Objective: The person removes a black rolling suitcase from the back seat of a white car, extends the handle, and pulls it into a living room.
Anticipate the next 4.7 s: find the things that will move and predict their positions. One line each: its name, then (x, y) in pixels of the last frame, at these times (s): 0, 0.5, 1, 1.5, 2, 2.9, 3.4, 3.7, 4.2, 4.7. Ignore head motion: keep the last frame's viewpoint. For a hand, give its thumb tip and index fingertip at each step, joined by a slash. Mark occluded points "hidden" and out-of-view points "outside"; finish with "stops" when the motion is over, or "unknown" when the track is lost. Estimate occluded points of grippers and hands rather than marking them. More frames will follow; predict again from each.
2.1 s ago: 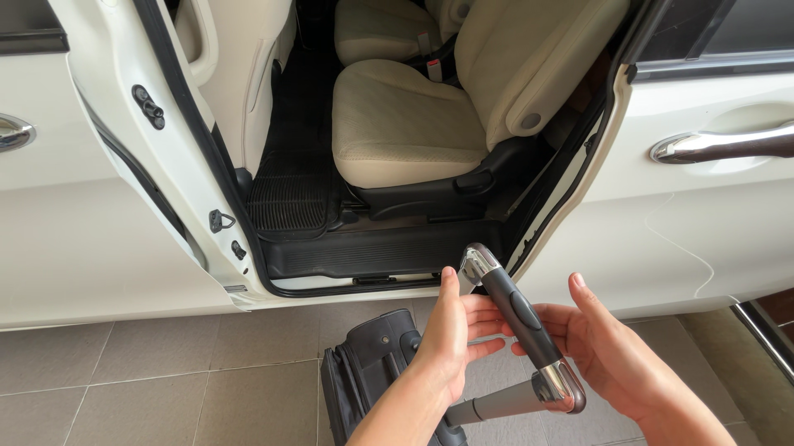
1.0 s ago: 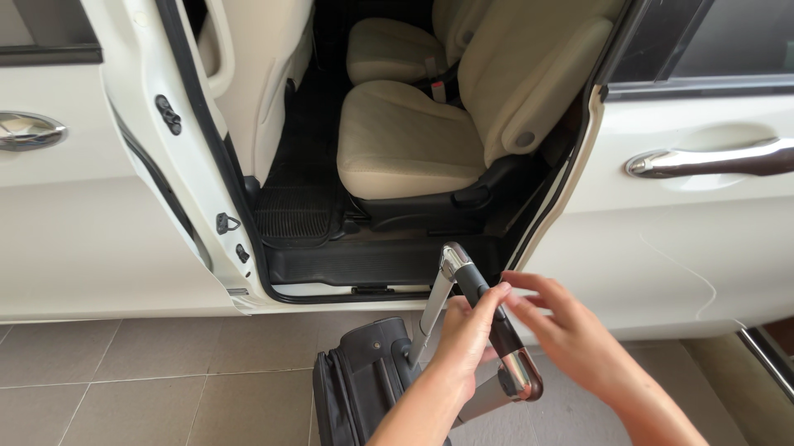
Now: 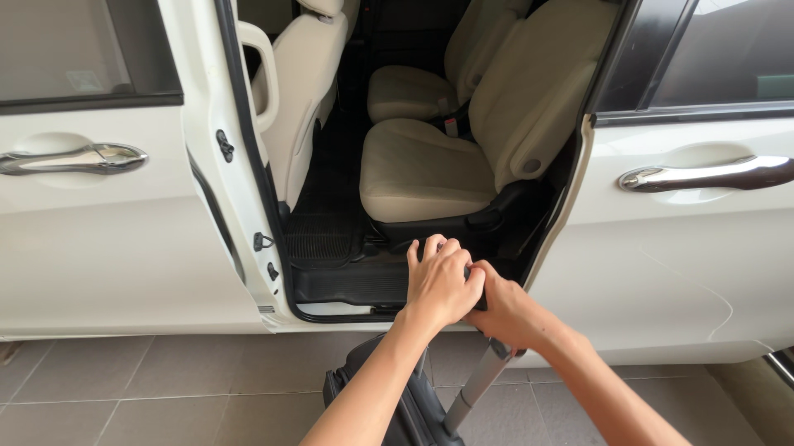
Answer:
black rolling suitcase: (412, 403) (366, 409) (382, 399) (414, 405) (397, 406) (292, 412) (232, 408) (209, 413) (186, 424) outside
left hand: (476, 267)/(466, 271) (413, 235)/(395, 236) (417, 225)/(395, 226) (418, 212)/(396, 212) (289, 403)/(258, 364) (206, 329)/(211, 294) (315, 271)/(324, 217) (308, 254)/(316, 232) (282, 250)/(285, 238) (256, 258)/(257, 244)
right hand: (462, 312)/(471, 275) (406, 261)/(421, 253) (413, 253)/(425, 252) (412, 239)/(430, 237) (423, 230)/(457, 225) (411, 247)/(424, 234) (396, 272)/(410, 250) (380, 272)/(396, 252) (346, 274)/(362, 251) (321, 274)/(336, 258)

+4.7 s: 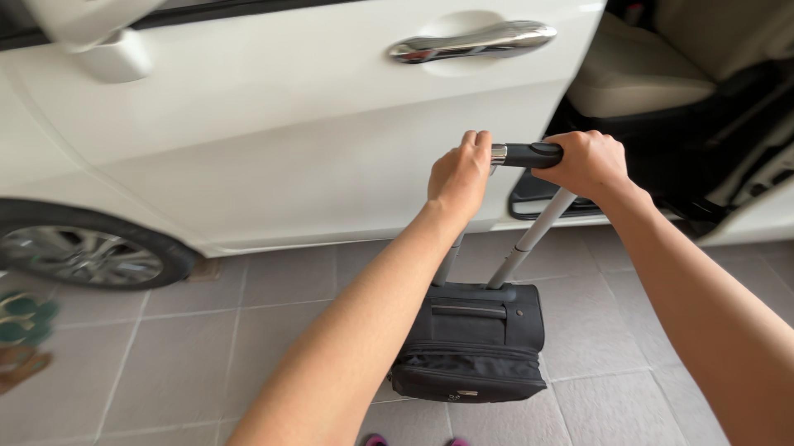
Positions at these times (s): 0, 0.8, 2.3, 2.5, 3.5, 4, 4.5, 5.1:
black rolling suitcase: (468, 337) (429, 355) (222, 382) (221, 365) (153, 328) (98, 307) (71, 276) outside
left hand: (477, 163)/(478, 147) (385, 163)/(376, 153) (125, 197)/(95, 156) (109, 188)/(70, 146) (32, 207)/(3, 137) outside outside outside
right hand: (536, 172)/(544, 155) (441, 170)/(450, 160) (144, 202)/(187, 198) (122, 187)/(168, 186) (51, 168)/(101, 159) outside/(11, 126) outside outside

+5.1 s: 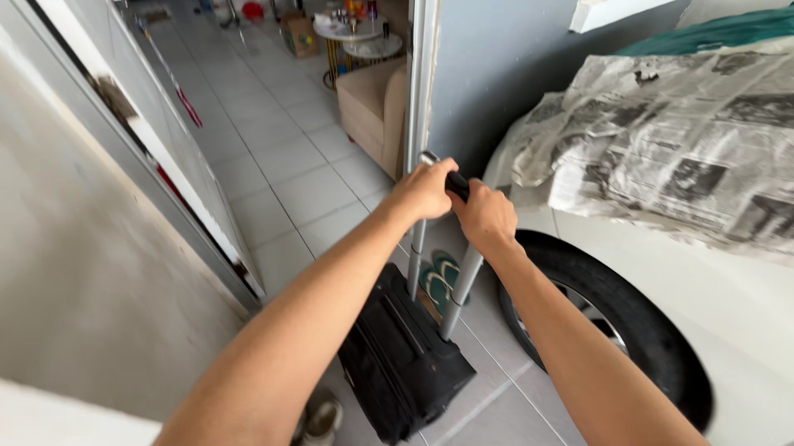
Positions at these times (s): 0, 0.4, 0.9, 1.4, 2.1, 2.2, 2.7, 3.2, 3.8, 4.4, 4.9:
black rolling suitcase: (402, 356) (367, 308) (356, 285) (351, 253) (331, 209) (328, 210) (332, 216) (338, 224) (339, 226) (345, 228) (344, 221)
left hand: (441, 196)/(453, 167) (408, 173)/(422, 141) (397, 157)/(412, 129) (395, 128)/(404, 114) (411, 111)/(398, 131) (408, 110)/(396, 135) (401, 109)/(392, 134) (405, 109)/(399, 128) (403, 113)/(405, 123) (405, 117)/(389, 108) (382, 106)/(398, 135)
right hand: (448, 195)/(470, 198) (412, 168)/(436, 176) (402, 148)/(421, 161) (399, 119)/(398, 151) (397, 119)/(386, 147) (394, 119)/(387, 149) (388, 115)/(383, 145) (390, 110)/(387, 143) (391, 110)/(387, 139) (393, 107)/(388, 136) (385, 100)/(385, 131)

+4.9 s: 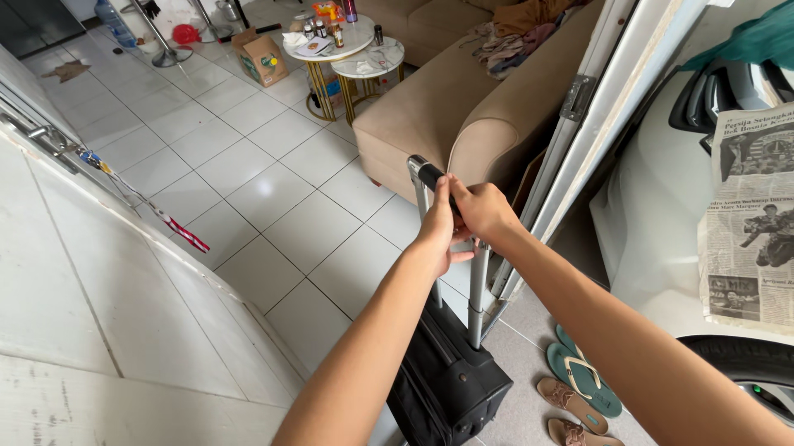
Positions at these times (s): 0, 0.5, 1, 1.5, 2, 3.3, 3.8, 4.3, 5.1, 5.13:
black rolling suitcase: (444, 374) (439, 374) (443, 357) (437, 334) (408, 304) (352, 240) (328, 220) (318, 199) (273, 145) (272, 143)
left hand: (441, 180)/(468, 212) (439, 162)/(457, 188) (436, 147)/(454, 171) (410, 139)/(425, 163) (386, 130)/(402, 151) (362, 105)/(351, 118) (344, 86)/(336, 99) (328, 69)/(323, 83) (302, 35)/(287, 37) (301, 34)/(286, 35)
right hand: (452, 178)/(460, 219) (447, 173)/(451, 209) (440, 156)/(447, 184) (416, 146)/(423, 179) (391, 143)/(398, 168) (344, 116)/(352, 121) (325, 101)/(334, 111) (310, 80)/(320, 91) (287, 53)/(302, 54) (287, 52)/(301, 54)

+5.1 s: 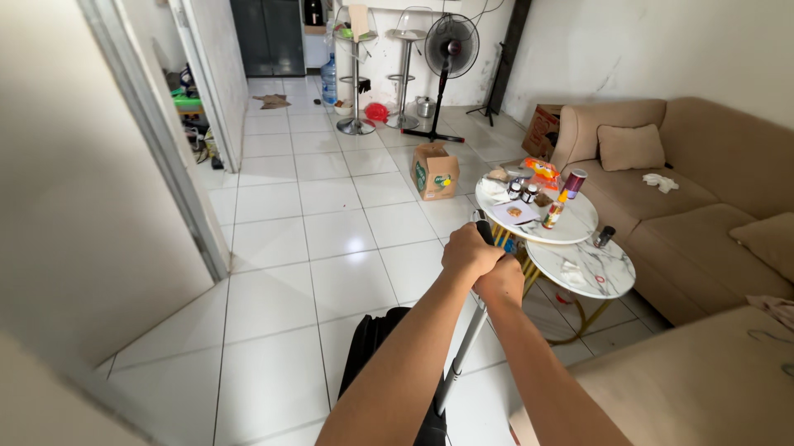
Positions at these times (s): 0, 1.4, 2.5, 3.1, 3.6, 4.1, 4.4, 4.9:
black rolling suitcase: (387, 378) (399, 240) (377, 175) (364, 143) (358, 122) (354, 104) (362, 98) (366, 84)
left hand: (503, 254)/(479, 239) (458, 126)/(456, 141) (425, 97)/(430, 67) (411, 95)/(427, 73) (406, 89)/(425, 70) (407, 82)/(422, 66) (407, 82)/(423, 67) (417, 73)/(423, 64)
right hand: (470, 262)/(486, 264) (446, 134)/(449, 144) (429, 81)/(432, 94) (417, 75)/(421, 86) (415, 71)/(420, 81) (414, 72)/(418, 79) (415, 70)/(416, 79) (406, 60)/(405, 69)

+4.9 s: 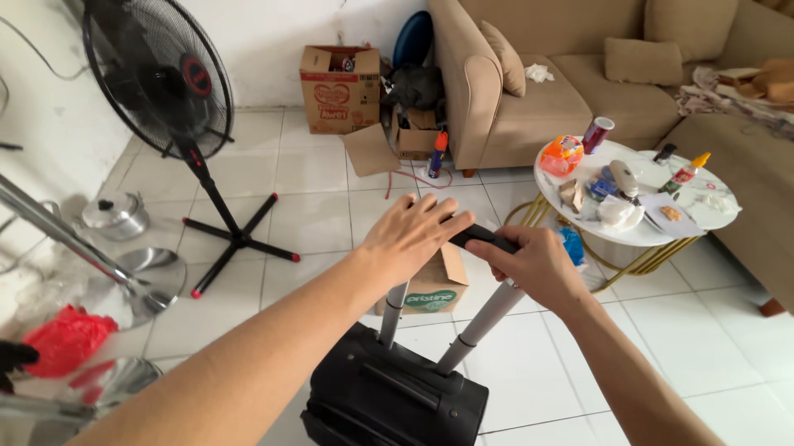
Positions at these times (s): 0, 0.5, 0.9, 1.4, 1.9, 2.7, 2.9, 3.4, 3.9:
black rolling suitcase: (397, 394) (326, 352) (328, 311) (329, 265) (318, 233) (313, 246) (291, 239) stops
left hand: (428, 234)/(468, 210) (408, 188)/(426, 175) (403, 161)/(413, 152) (410, 130)/(424, 108) (422, 132)/(440, 98) (400, 171)/(418, 112) (380, 189)/(385, 150) (348, 212)/(374, 208) (457, 209)/(495, 216)
right hand: (473, 244)/(490, 262) (411, 206)/(429, 238) (398, 171)/(412, 205) (402, 127)/(414, 155) (417, 118)/(429, 153) (447, 112)/(468, 139) (506, 146)/(493, 161) (572, 292)/(542, 269) outside

